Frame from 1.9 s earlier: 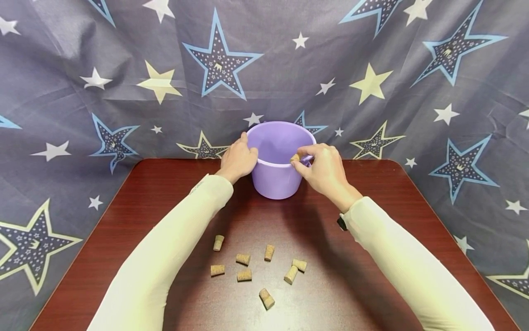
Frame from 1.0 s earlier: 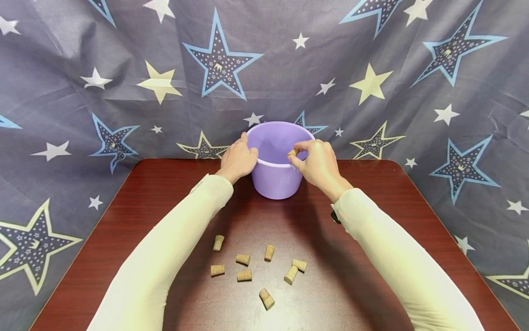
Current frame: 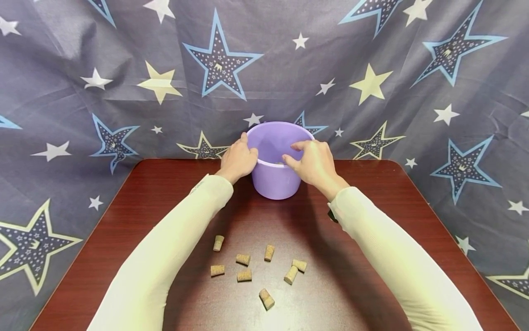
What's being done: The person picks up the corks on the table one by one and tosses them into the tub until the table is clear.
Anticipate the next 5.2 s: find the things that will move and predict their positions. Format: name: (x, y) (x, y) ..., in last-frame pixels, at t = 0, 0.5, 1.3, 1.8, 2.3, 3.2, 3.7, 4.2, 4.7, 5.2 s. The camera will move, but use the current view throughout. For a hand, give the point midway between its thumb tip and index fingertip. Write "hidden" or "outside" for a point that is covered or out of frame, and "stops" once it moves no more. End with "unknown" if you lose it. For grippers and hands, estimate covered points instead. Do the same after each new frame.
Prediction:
right hand: (280, 152) (278, 155) (279, 167) (280, 176) (280, 186) (284, 204) (286, 213) (288, 221) (291, 235) (292, 244)

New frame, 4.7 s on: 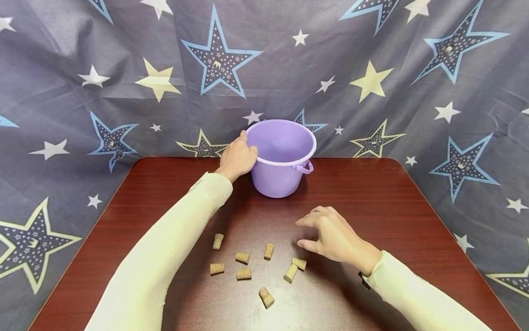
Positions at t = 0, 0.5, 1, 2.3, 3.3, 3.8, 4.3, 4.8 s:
light tan cork: (299, 263) (299, 263) (299, 263) (298, 263) (300, 246) (299, 230) (301, 214) (299, 199)
right hand: (290, 233) (292, 242) (292, 250) (293, 264) (294, 247) (296, 233) (296, 217) (293, 201)

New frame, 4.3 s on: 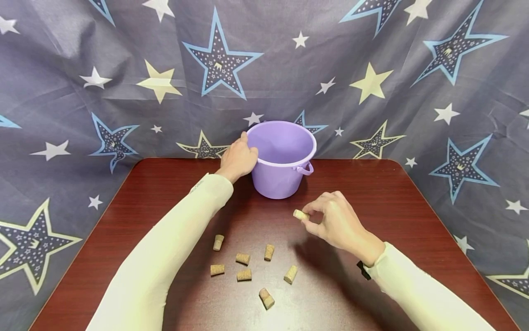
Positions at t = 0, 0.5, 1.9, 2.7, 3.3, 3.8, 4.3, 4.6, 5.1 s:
light tan cork: (301, 215) (300, 200) (301, 167) (299, 155) (296, 151) (294, 148) (293, 148) (291, 149) hidden
right hand: (296, 218) (293, 202) (293, 169) (291, 158) (288, 152) stops

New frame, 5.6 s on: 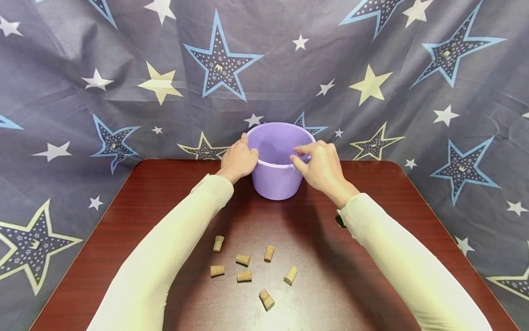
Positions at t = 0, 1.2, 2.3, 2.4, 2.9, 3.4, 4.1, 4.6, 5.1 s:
right hand: (286, 154) (288, 177) (289, 205) (288, 208) (288, 223) (289, 237) (288, 249) (286, 256) (285, 264)

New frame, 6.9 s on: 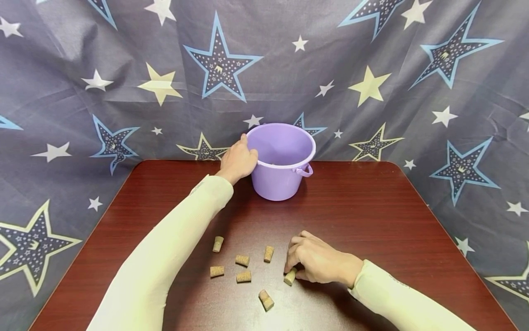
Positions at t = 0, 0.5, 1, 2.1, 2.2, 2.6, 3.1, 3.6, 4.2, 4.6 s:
light tan cork: (290, 276) (289, 272) (289, 255) (296, 188) (296, 182) (297, 170) (296, 161) (294, 154) (292, 150) (290, 148)
right hand: (283, 274) (284, 271) (284, 255) (287, 190) (287, 185) (289, 172) (289, 164) (288, 158) (286, 153) (283, 151)

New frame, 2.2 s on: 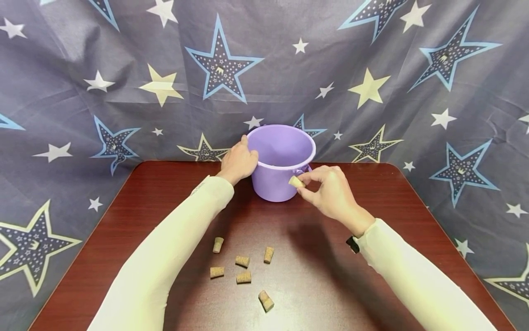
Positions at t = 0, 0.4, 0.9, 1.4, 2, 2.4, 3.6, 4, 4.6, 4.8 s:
light tan cork: (297, 183) (297, 171) (296, 162) (294, 155) (293, 150) (290, 149) hidden hidden hidden hidden
right hand: (287, 185) (289, 173) (290, 165) (288, 159) (286, 153) (284, 152) (296, 141) (299, 141) (301, 142) (303, 143)

